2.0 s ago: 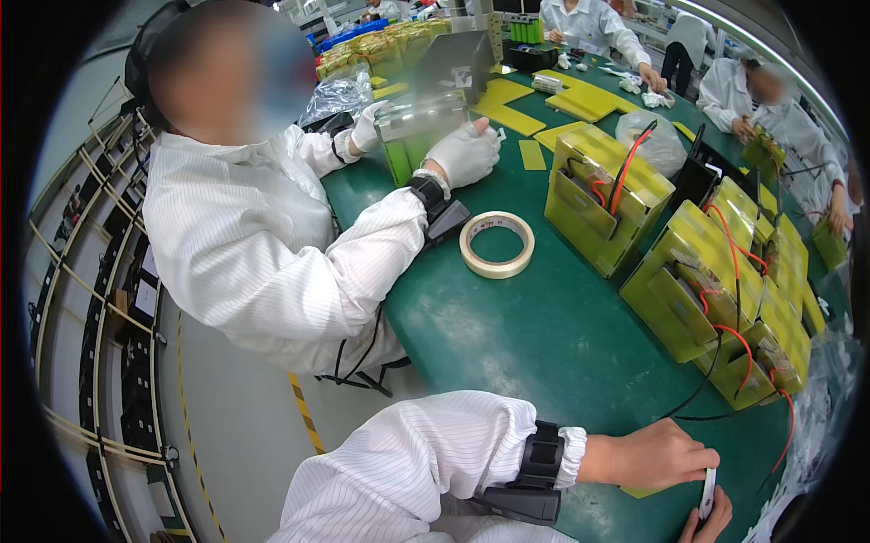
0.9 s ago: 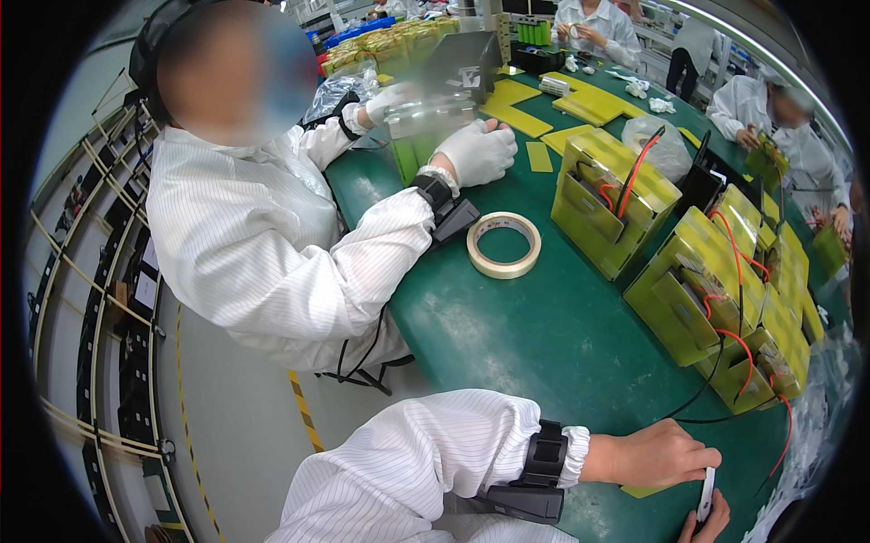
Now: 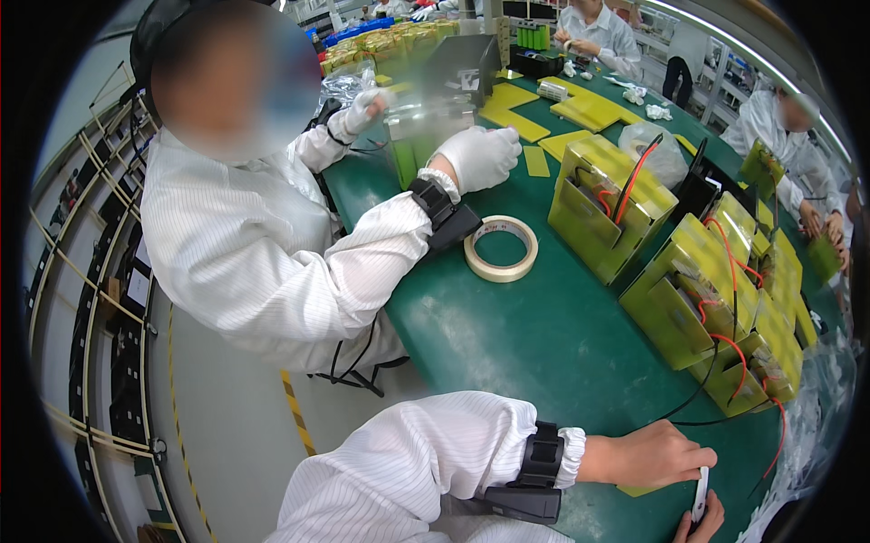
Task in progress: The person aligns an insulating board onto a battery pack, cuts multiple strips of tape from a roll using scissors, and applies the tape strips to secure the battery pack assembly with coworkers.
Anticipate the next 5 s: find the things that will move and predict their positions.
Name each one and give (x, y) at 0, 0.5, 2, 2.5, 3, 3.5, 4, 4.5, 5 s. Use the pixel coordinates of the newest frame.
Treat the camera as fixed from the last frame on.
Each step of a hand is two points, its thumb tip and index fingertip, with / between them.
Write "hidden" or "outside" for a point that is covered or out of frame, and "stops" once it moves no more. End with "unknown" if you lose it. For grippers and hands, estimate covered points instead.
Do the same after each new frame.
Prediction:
left hand: (690, 478)/(699, 462) (691, 473)/(702, 459) (697, 470)/(709, 454) (694, 471)/(707, 454) (694, 473)/(705, 456) (697, 471)/(709, 453) (700, 467)/(713, 450) (699, 468)/(711, 446) (673, 476)/(676, 468)
right hand: (693, 512)/(712, 492) (693, 511)/(712, 492) (699, 510)/(717, 490) (700, 511)/(716, 493) (698, 514)/(715, 494) (702, 511)/(718, 492) (704, 507)/(719, 490) stops

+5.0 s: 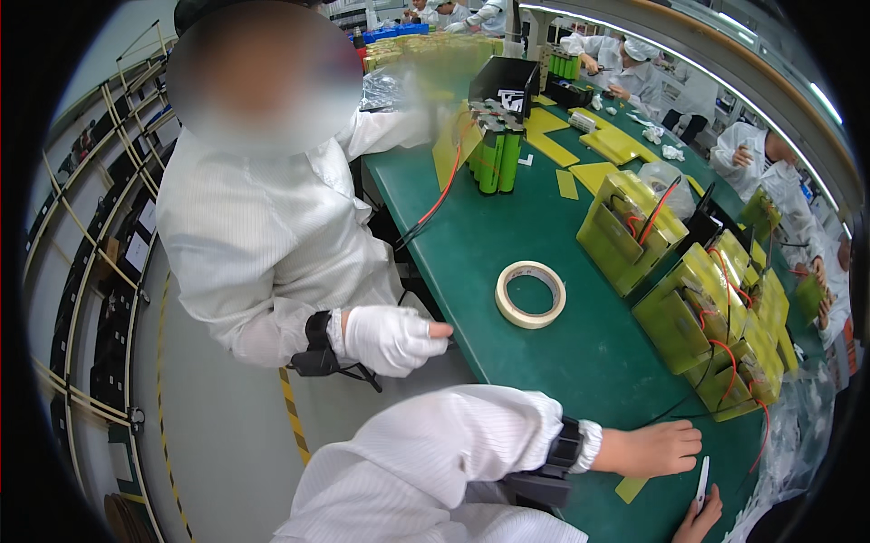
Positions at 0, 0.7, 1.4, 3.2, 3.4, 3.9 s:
green-cell battery pack: (496, 151) (496, 151) (505, 152) (484, 196) stops
yellow insulating board with circuit and wires: (457, 144) (457, 144) (461, 145) (485, 177) (494, 145) (501, 157)
left hand: (673, 464)/(676, 455) (396, 199)/(374, 157) (481, 331)/(482, 290) (446, 197)/(451, 187) (455, 142)/(456, 131) (463, 162)/(461, 154)
right hand: (700, 497)/(716, 486) (736, 397)/(766, 347) (498, 173)/(538, 159) (535, 235)/(534, 206) (544, 200)/(543, 175) (512, 172)/(512, 177)

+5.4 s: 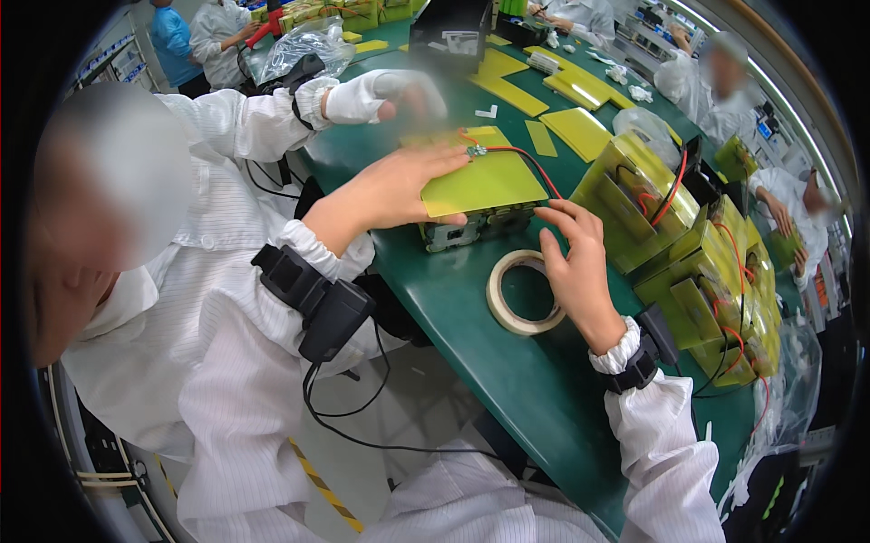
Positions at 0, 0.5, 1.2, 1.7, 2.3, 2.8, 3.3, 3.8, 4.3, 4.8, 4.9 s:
green-cell battery pack: (478, 217) (463, 203) (451, 202) (451, 202) (460, 204) (456, 198) (461, 197) (480, 209) (454, 217) stops
yellow insulating board with circuit and wires: (476, 171) (480, 155) (487, 145) (484, 148) (478, 152) (470, 151) (466, 153) (474, 165) (449, 172) stops
left hand: (445, 208)/(465, 157) (454, 177)/(463, 139) (448, 162)/(460, 134) (440, 160)/(458, 133) (446, 168)/(412, 126) (410, 185)/(408, 184) (418, 177)/(419, 177) (409, 164)/(413, 167) (392, 168)/(398, 173) (372, 167)/(386, 175) (375, 167)/(388, 175)
right hand: (547, 232)/(543, 211) (519, 206)/(497, 174) (471, 163)/(473, 154) (471, 171)/(473, 160) (474, 173)/(478, 155) (477, 172)/(484, 156) (481, 173)/(489, 157) (547, 160)/(533, 165) (525, 171)/(516, 179) (516, 151)/(504, 185) (514, 143)/(501, 175)

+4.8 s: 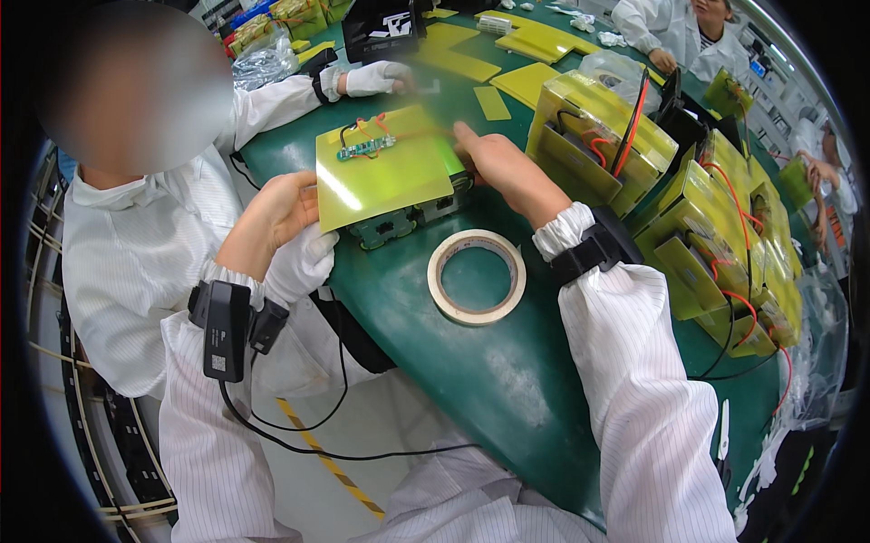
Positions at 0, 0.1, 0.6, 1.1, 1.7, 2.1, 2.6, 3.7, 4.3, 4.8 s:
roll of clear tape: (476, 277) (476, 277) (476, 277) (476, 277) (476, 277) (476, 277) (536, 340) (373, 398) (373, 411) (396, 413)
black-handled scissors: (723, 448) (723, 448) (723, 448) (723, 448) (723, 448) (723, 448) (723, 448) (723, 448) (723, 448) (677, 454)
green-cell battery pack: (401, 210) (405, 211) (409, 207) (430, 197) (438, 182) (414, 183) stops
yellow insulating board with circuit and wires: (385, 164) (389, 165) (394, 162) (411, 153) (422, 151) (393, 153) stops
left hand: (317, 174)/(333, 178) (319, 174)/(335, 178) (322, 172)/(337, 178) (350, 140)/(363, 165) (319, 125)/(363, 149) (365, 187)/(357, 166) (522, 388)/(515, 365) (395, 395)/(391, 378) (388, 391)/(394, 385) (430, 378)/(433, 382)
right hand: (455, 124)/(456, 162) (450, 117)/(450, 152) (437, 126)/(443, 137) (443, 119)/(453, 133) (465, 115)/(466, 128) (496, 150)/(518, 147) (766, 532)/(780, 503) (448, 331)/(466, 326) (542, 364)/(567, 335) unknown

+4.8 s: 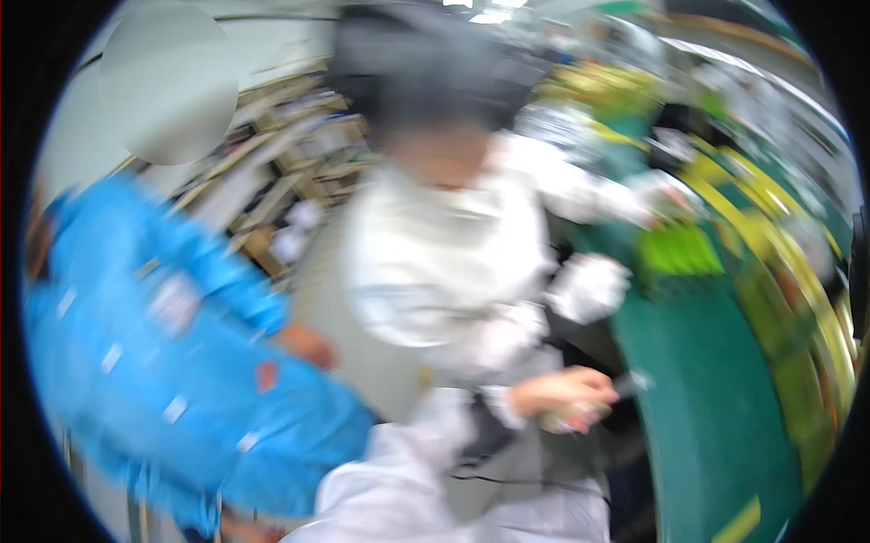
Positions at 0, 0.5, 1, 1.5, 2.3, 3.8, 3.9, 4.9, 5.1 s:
roll of clear tape: (574, 414) (543, 400) (561, 408) (561, 406) (590, 417) (540, 432) (542, 433) (522, 437) (520, 444)
black-handled scissors: (746, 526) (706, 497) (650, 455) (622, 416) (703, 393) (645, 474) (643, 473) (607, 467) (632, 493)
left hand: (611, 397)/(607, 405) (581, 383)/(581, 382) (594, 378)/(590, 389) (596, 381)/(590, 392) (634, 385)/(626, 397) (598, 407)/(586, 428) (594, 408)/(582, 429) (562, 421)/(546, 440) (559, 428)/(542, 452)

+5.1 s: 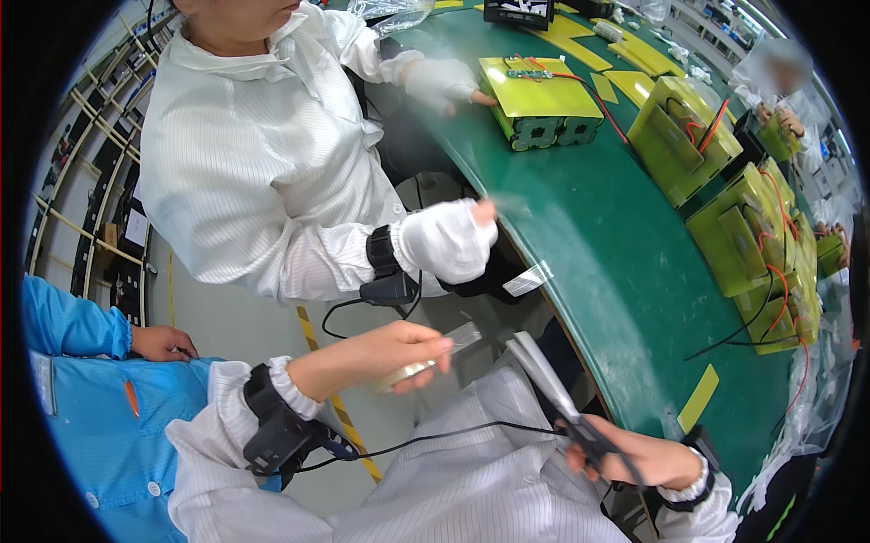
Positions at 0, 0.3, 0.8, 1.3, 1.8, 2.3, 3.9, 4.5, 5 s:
roll of clear tape: (412, 371) (486, 357) (484, 346) (474, 340) (459, 364) (459, 368) (435, 322) (434, 324) (402, 336)
black-handled scissors: (571, 414) (669, 359) (660, 367) (653, 374) (584, 398) (566, 384) (553, 357) (536, 333) (529, 381)
left hand: (453, 342)/(442, 374) (533, 304)/(523, 342) (543, 287)/(521, 334) (561, 293)/(511, 342) (506, 328)/(496, 353) (502, 331)/(498, 356) (481, 278)/(476, 303) (479, 280)/(472, 306) (452, 302)/(440, 326)
right hand: (595, 446)/(566, 424) (722, 388)/(641, 376) (708, 401)/(631, 387) (695, 412)/(625, 391) (599, 439)/(577, 417) (569, 430)/(571, 404) (575, 394)/(548, 379) (546, 360)/(537, 373) (548, 426)/(525, 389)

